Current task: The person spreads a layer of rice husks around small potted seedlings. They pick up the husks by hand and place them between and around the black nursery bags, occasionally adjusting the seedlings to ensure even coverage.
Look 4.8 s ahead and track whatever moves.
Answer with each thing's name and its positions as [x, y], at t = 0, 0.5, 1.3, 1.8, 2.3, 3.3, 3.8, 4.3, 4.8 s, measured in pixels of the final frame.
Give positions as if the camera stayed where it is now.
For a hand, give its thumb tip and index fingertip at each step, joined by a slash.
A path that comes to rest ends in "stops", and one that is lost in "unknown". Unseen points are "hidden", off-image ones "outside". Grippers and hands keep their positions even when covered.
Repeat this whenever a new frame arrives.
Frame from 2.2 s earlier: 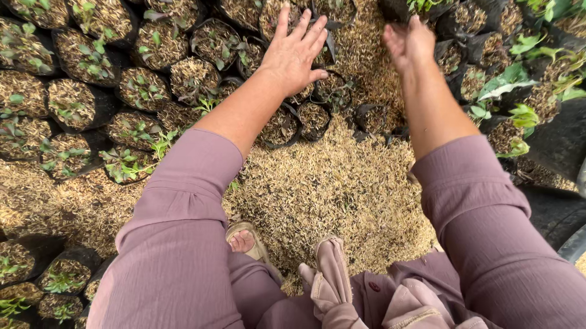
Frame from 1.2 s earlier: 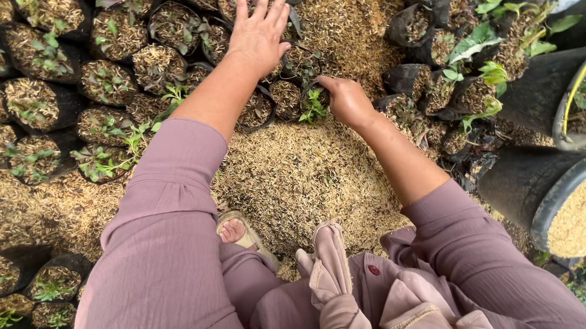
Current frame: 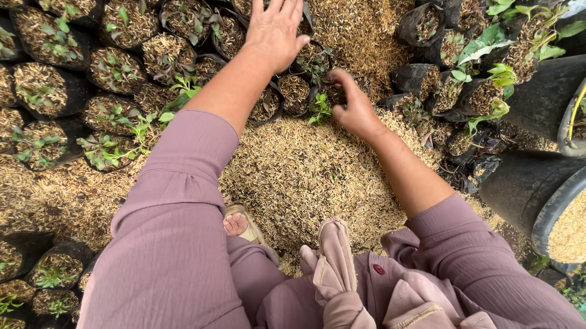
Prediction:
black nursery bag with husks and tiny seedling: [403, 108] [403, 108] [365, 81] [329, 45] [329, 61] stops
black nursery bag with dark seedling: [421, 25] [421, 25] [421, 25] [421, 25] [418, 26] [331, 28] stops
black nursery bag filled with husks: [417, 80] [417, 80] [417, 80] [417, 80] [417, 80] [417, 80] [417, 77] [380, 78] [365, 89]
left hand: [309, 38]/outside [325, 88]/[317, 17] [323, 89]/[311, 21] [320, 91]/[318, 30] [322, 92]/[318, 33] [319, 92]/[317, 32] [319, 88]/[316, 28] stops
right hand: [338, 107]/[332, 73] [325, 97]/[330, 64] [380, 73]/[375, 60] [336, 21]/[331, 13] [418, 34]/[402, 30] [389, 57]/[399, 42] [390, 86]/[430, 58] [369, 94]/[378, 66] [402, 58]/[400, 60]

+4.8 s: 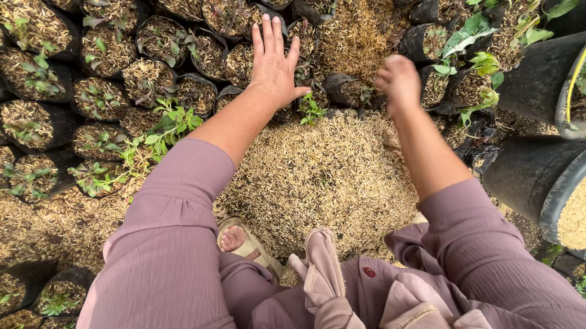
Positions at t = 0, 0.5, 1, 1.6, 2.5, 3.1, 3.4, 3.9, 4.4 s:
black nursery bag with small sprout: [426, 42] [421, 47] [326, 67] [327, 60] stops
black nursery bag with purplish seedling: [436, 9] [436, 9] [436, 9] [436, 9] [400, 8] [326, 55] [329, 52] [345, 49] [340, 60]
left hand: [309, 90]/[298, 35] [307, 91]/[295, 35] [307, 91]/[295, 34] [296, 85]/[277, 39] [343, 118]/[326, 96] [321, 113]/[295, 98] [320, 114]/[296, 98] [324, 109]/[300, 95] [326, 87]/[329, 59]
right hand: [386, 55]/[385, 57] [422, 62]/[408, 56] [348, 63]/[341, 51] [354, 54]/[356, 39] outside [339, 58]/[337, 55] [357, 71]/[352, 63] [354, 45]/[354, 32] [359, 74]/[345, 55]

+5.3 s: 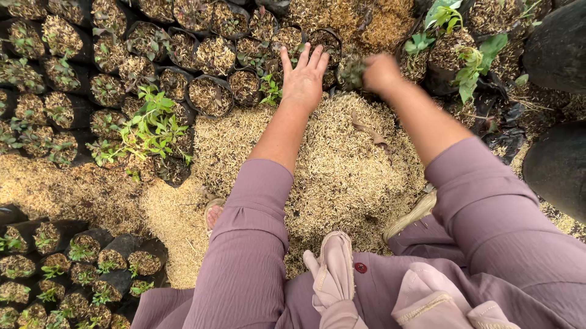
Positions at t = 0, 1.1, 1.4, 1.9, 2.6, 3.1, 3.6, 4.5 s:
small black nursery bag with husks: hidden outside [368, 21] [357, 43] [357, 41] [355, 40] [352, 38] [351, 30]
black nursery bag with small green seedling: hidden hidden hidden hidden outside [290, 13] stops
left hand: [299, 80]/[329, 53] [315, 90]/[337, 76] [314, 91]/[335, 77] [315, 93]/[338, 79] [315, 92]/[338, 77] [323, 94]/[337, 80] [319, 90]/[343, 71] [289, 58]/[289, 43]
right hand: [364, 71]/[355, 61] outside [383, 12]/[382, 11] [366, 40]/[367, 35] outside [300, 11]/[304, 5] [359, 34]/[360, 15] outside

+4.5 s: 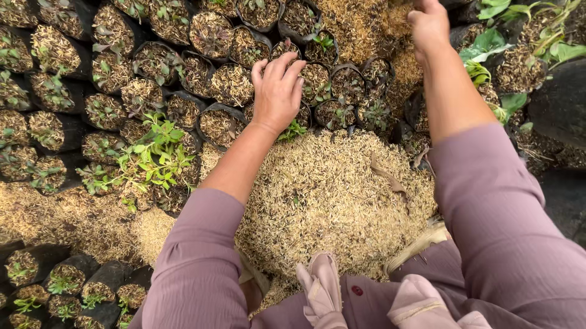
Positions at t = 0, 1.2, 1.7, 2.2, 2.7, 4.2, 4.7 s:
small loose green seedling: hidden hidden hidden hidden [402, 94] [383, 163] [368, 174]
left hand: [300, 79]/[302, 64] [239, 148]/[240, 140] [201, 174]/[206, 165] [197, 181]/[196, 171] [217, 106]/[221, 93] [357, 153]/[369, 153] [357, 166]/[358, 173]
right hand: [406, 12]/outside [412, 124]/[409, 120] [386, 11]/outside [383, 1]/[391, 6] [409, 95]/[395, 88] [395, 172]/[383, 167] [374, 184]/[362, 177]

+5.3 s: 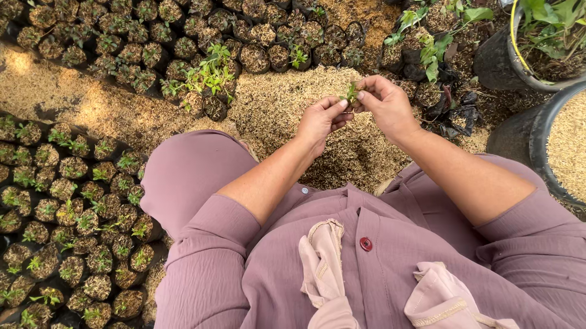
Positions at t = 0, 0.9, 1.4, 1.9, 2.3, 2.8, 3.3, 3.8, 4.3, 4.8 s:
small loose green seedling: [352, 95] [353, 101] [353, 102] [348, 100] [348, 99] [354, 106] [359, 105] [362, 114] [318, 106] [317, 103]
left hand: [343, 102]/[345, 105] [348, 110]/[350, 109] [349, 110]/[352, 111] [345, 106]/[347, 110] [344, 107]/[345, 108] [351, 115]/[350, 115] [351, 114]/[350, 114] [336, 101]/[337, 103] [284, 91]/[283, 89] [312, 106]/[310, 108]
right hand: [360, 93]/[357, 89] [372, 101]/[363, 89] [362, 121]/[348, 91] [375, 94]/[365, 89] [364, 105]/[353, 93] [353, 112]/[350, 105] [358, 114]/[353, 101] [359, 122]/[355, 112] [317, 104]/[314, 99] [315, 104]/[314, 101]

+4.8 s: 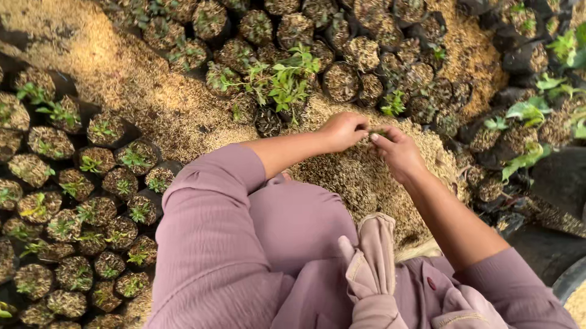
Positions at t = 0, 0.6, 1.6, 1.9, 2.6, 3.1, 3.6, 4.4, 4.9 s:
small loose green seedling: [374, 133] [393, 138] [398, 140] [399, 140] [401, 138] [396, 97] [329, 57] [294, 59] [289, 68]
loose green leaf sprig: hidden hidden hidden hidden [333, 113] hidden hidden [294, 179] [294, 179]
left hand: [367, 133]/[362, 134] [326, 109]/[316, 87] [278, 59]/[280, 59] [274, 59]/[276, 57] [311, 118]/[311, 114] [317, 86]/[304, 73] [306, 93]/[286, 73] [300, 98]/[286, 79] [303, 99]/[289, 83]
right hand: [373, 135]/[371, 130] [391, 138]/[390, 135] [396, 142]/[394, 139] [398, 142]/[396, 140] [402, 138]/[400, 135] [396, 98]/[395, 95] [325, 63]/[325, 61] [287, 56]/[290, 51] [290, 69]/[284, 60]

